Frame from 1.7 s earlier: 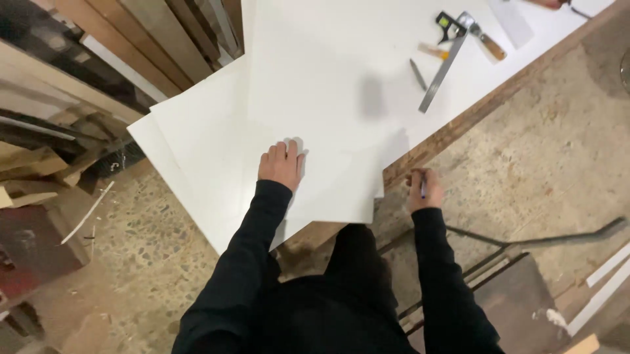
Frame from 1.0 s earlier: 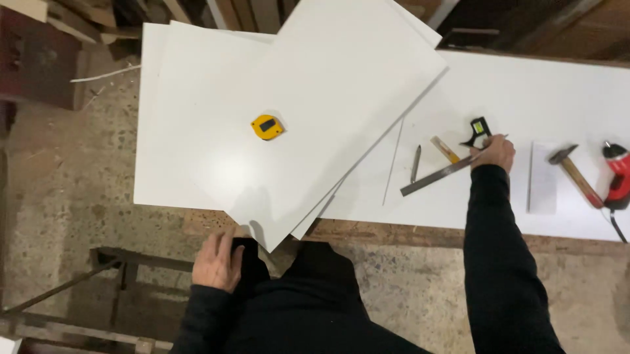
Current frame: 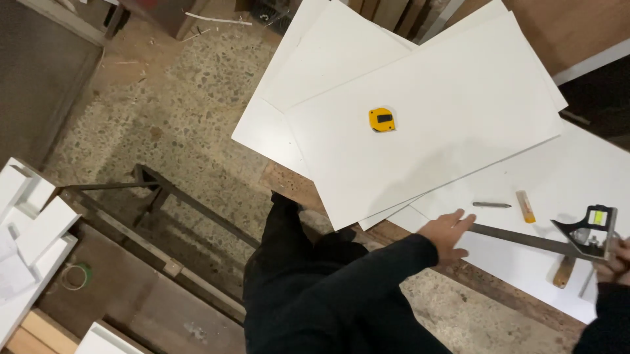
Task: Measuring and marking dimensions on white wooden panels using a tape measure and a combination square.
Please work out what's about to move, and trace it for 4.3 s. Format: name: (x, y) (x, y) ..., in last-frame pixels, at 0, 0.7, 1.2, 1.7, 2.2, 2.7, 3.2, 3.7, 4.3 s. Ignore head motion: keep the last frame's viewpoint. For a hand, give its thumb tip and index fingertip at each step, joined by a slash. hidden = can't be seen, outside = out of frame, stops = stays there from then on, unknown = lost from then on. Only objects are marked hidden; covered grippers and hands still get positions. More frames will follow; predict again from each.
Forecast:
combination square: (556, 244) (264, 164) (235, 111) (237, 110) (240, 111) (220, 120) (389, 208) (528, 256) (506, 216)
blue pen: (588, 281) (415, 176) (307, 106) (305, 107) (303, 110) (317, 113) (435, 248) (529, 294) (509, 260)
yellow tape measure: (382, 120) (382, 120) (382, 120) (382, 120) (382, 120) (382, 120) (382, 120) (353, 100) (425, 183)
left hand: (464, 254)/(470, 215) (291, 172)/(285, 175) (261, 118)/(253, 122) (262, 116)/(255, 121) (262, 116)/(255, 121) (243, 125)/(237, 130) (379, 223)/(383, 206) (364, 125)/(362, 79) (435, 189)/(427, 174)
right hand: (609, 248)/(602, 252) (406, 156)/(394, 157) (294, 106)/(290, 105) (292, 108)/(289, 105) (288, 109)/(286, 108) (304, 110)/(302, 107) (423, 222)/(417, 220) (537, 278)/(542, 280) (503, 247)/(509, 240)

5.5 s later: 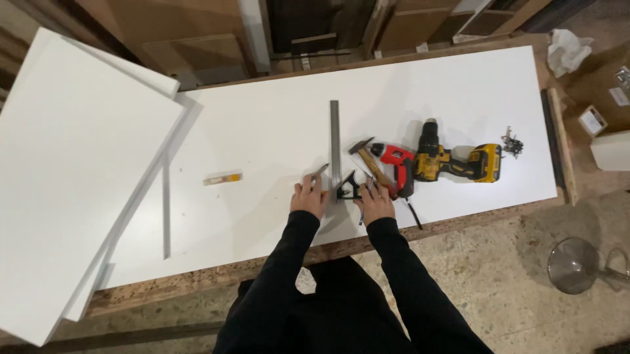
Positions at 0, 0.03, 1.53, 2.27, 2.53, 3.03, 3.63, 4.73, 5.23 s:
combination square: (338, 169) (342, 166) (392, 134) (407, 129) (411, 138) stops
blue pen: (362, 216) (367, 215) (554, 82) (505, 137) (509, 147) (509, 147) hidden hidden hidden
yellow tape measure: hidden hidden hidden hidden hidden (478, 197) (501, 184) hidden hidden
yellow utility knife: (222, 179) (222, 179) (222, 179) (222, 179) (222, 179) (205, 191) hidden hidden hidden
gray metal punch: (319, 172) (325, 171) (377, 141) (392, 145) (399, 141) stops
putty knife with wooden handle: hidden hidden (404, 188) (418, 193) (425, 194) (437, 197) hidden hidden hidden
hammer with wooden handle: (373, 167) (374, 165) (411, 156) (429, 158) (439, 157) (439, 157) (439, 157) hidden hidden
red corded drill: (398, 165) (398, 165) (426, 150) (440, 151) (446, 143) stops
yellow cordless drill: (453, 159) (453, 159) (495, 107) (490, 105) (490, 105) (490, 105) (490, 105) hidden hidden
white wooden panel: (69, 177) (69, 177) (69, 177) (69, 177) (69, 177) (69, 177) hidden (101, 160) (146, 189)
left hand: (326, 193)/(315, 176) (332, 192)/(322, 175) (376, 170)/(363, 155) (403, 167)/(396, 168) (429, 186)/(418, 183) (241, 192)/(225, 170) (492, 161)/(494, 155) (67, 287)/(77, 302) (97, 320)/(124, 319)
right hand: (355, 202)/(361, 186) (358, 201)/(363, 186) (481, 128)/(494, 112) (468, 163)/(475, 163) (466, 172)/(472, 156) (483, 189)/(475, 185) (495, 186)/(502, 180) (195, 107)/(207, 114) (250, 156)/(247, 158)

